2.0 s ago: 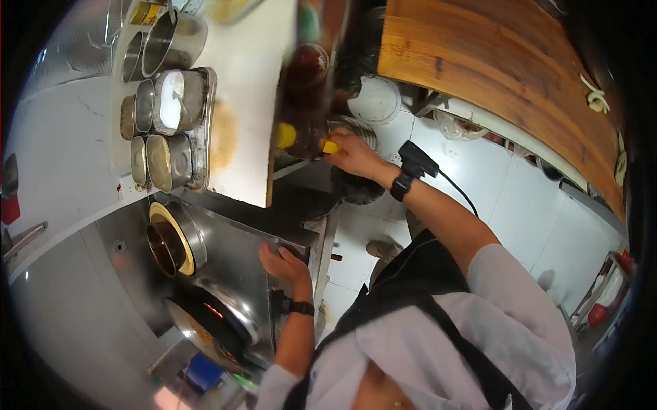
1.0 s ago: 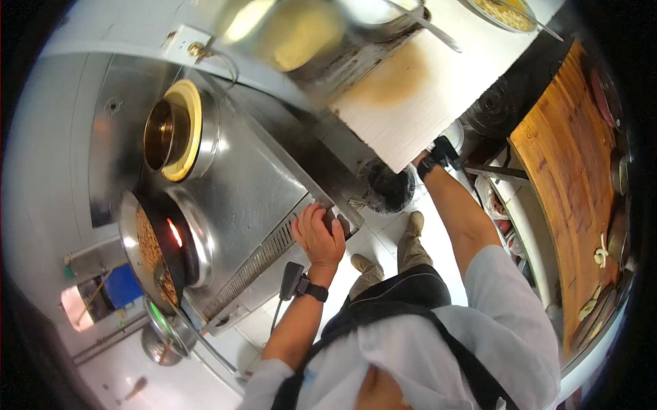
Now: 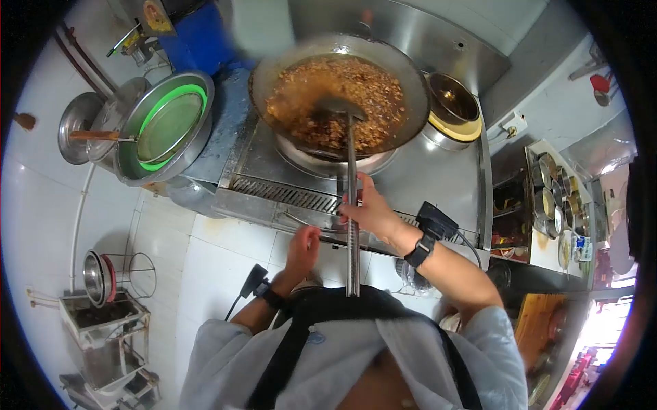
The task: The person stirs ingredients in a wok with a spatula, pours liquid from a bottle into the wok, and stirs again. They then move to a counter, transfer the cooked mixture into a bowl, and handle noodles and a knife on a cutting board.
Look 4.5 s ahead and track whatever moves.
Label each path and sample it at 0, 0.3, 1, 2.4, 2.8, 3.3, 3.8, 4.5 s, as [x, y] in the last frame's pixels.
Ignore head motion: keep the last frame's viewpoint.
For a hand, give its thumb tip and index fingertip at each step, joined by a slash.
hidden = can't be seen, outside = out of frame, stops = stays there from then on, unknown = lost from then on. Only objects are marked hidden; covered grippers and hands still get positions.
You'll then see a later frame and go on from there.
long-handled metal spatula: [351, 184] [415, 140] [363, 146] [432, 105] [384, 99] [417, 107] [422, 132] [367, 130]
left hand: [316, 236]/[316, 231] [314, 154]/[309, 146] [326, 155]/[320, 156] stops
right hand: [347, 205]/[352, 178] [430, 165]/[433, 156] [350, 134]/[350, 122] [429, 103]/[434, 107] [369, 101]/[369, 94] [439, 124]/[426, 103] [428, 140]/[439, 139] [362, 132]/[365, 136]

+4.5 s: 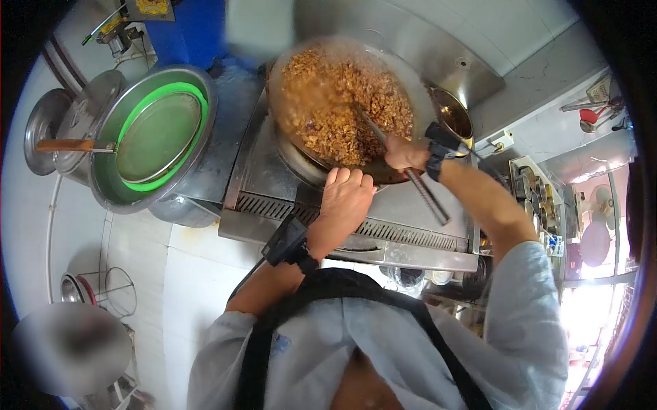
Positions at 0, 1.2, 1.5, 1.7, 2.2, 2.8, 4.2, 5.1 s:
long-handled metal spatula: [395, 156] [466, 167] [457, 193] [410, 171] [361, 132] [415, 173] [461, 115] [389, 115]
left hand: [373, 191]/[365, 188] [364, 199]/[368, 183] [363, 204]/[367, 185] [365, 205]/[366, 184] [362, 209]/[368, 188] [356, 204]/[367, 182] stops
right hand: [392, 159]/[394, 162] [479, 192]/[483, 189] [468, 212]/[469, 207] [412, 184]/[410, 181] [348, 131]/[356, 131] [428, 191]/[425, 178] [460, 124]/[467, 127] [410, 126]/[400, 116]

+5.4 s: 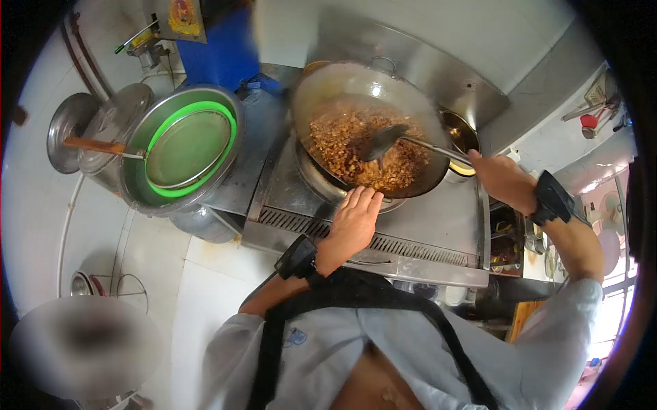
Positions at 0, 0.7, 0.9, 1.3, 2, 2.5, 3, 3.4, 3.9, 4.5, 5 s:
long-handled metal spatula: [457, 156] [420, 167] [413, 167] [436, 190] [418, 207] [418, 207] [412, 202] [378, 189] [404, 201] [408, 213] [408, 213]
right hand: [485, 174]/[480, 164] [419, 168]/[421, 166] [406, 164]/[412, 166] [441, 209]/[440, 192] [371, 364]/[370, 367] [394, 339]/[392, 338] [439, 247]/[430, 245] [406, 255]/[404, 236] [431, 267]/[426, 257] [421, 334]/[414, 335] [373, 365]/[370, 365]

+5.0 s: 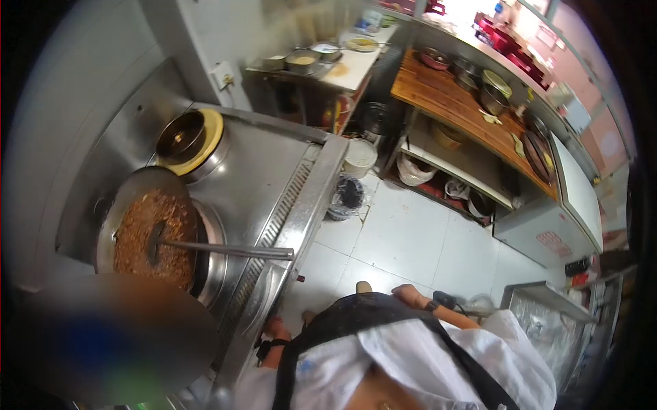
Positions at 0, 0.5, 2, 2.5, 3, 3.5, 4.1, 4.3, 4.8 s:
left hand: [282, 319]/[275, 319] [280, 320]/[273, 318] [278, 321]/[272, 312] [304, 327]/[301, 330] [314, 324]/[313, 320] [354, 305]/[352, 303] [395, 214]/[389, 217] [422, 172]/[418, 177] [461, 118]/[459, 118]
right hand: [393, 295]/[392, 297] [393, 294]/[394, 297] [384, 281]/[381, 282] [388, 300]/[389, 299] [404, 282]/[401, 283] [422, 268]/[419, 270] [464, 231]/[466, 233] [479, 203]/[478, 204] [488, 182]/[486, 183]

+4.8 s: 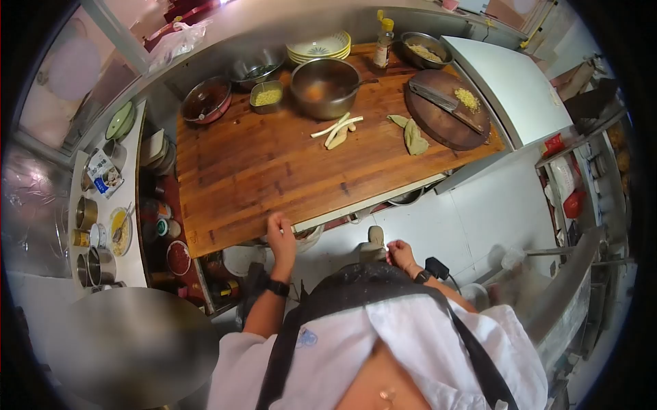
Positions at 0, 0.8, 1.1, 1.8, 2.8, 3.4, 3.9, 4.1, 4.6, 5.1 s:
metal serving spoon: [349, 86] [349, 86] [349, 86] [337, 85] [337, 89] [335, 72] [339, 78] [344, 79] [336, 77] [336, 77]
left hand: [284, 218]/[283, 215] [279, 191]/[270, 188] [280, 191]/[270, 187] [279, 189]/[269, 185] [277, 189]/[270, 185] [278, 189]/[269, 185] [279, 188]/[269, 183] [281, 194]/[270, 191] stops
right hand: [388, 244]/[387, 246] [422, 145]/[422, 133] [424, 147]/[423, 134] [355, 72]/[350, 76] [370, 105]/[356, 99] [362, 80]/[351, 78] [368, 88]/[353, 86] [387, 106]/[373, 92] [377, 128]/[374, 125] [354, 98]/[352, 100]

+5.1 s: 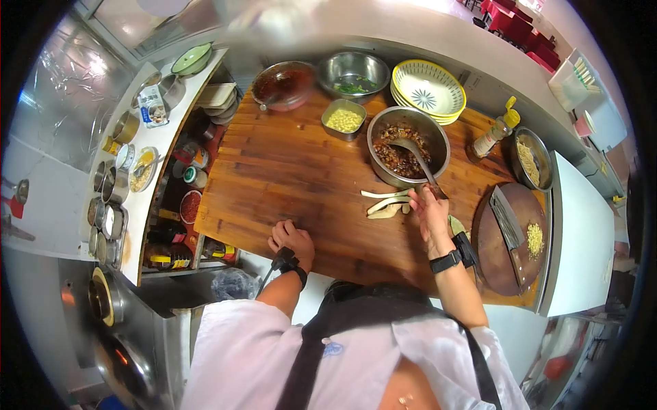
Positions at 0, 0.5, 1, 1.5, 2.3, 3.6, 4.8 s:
steel mixing bowl of sauce mixture: [408, 147] [402, 142] [386, 134] [388, 134] [358, 126] [354, 129] [354, 129]
small square container of minced ginger: [344, 120] [344, 120] [344, 120] [336, 116] [267, 118] [378, 218] hidden
left hand: [297, 230]/[291, 222] [297, 231]/[292, 222] [299, 231]/[294, 223] [324, 131]/[319, 133] [278, 147]/[271, 146] [442, 348]/[444, 347] [525, 174]/[528, 166]
right hand: [425, 186]/[423, 185] [423, 170]/[420, 170] [413, 160]/[408, 161] [414, 162]/[412, 165] [379, 156]/[377, 161] [433, 370]/[428, 372] [452, 376]/[449, 376]

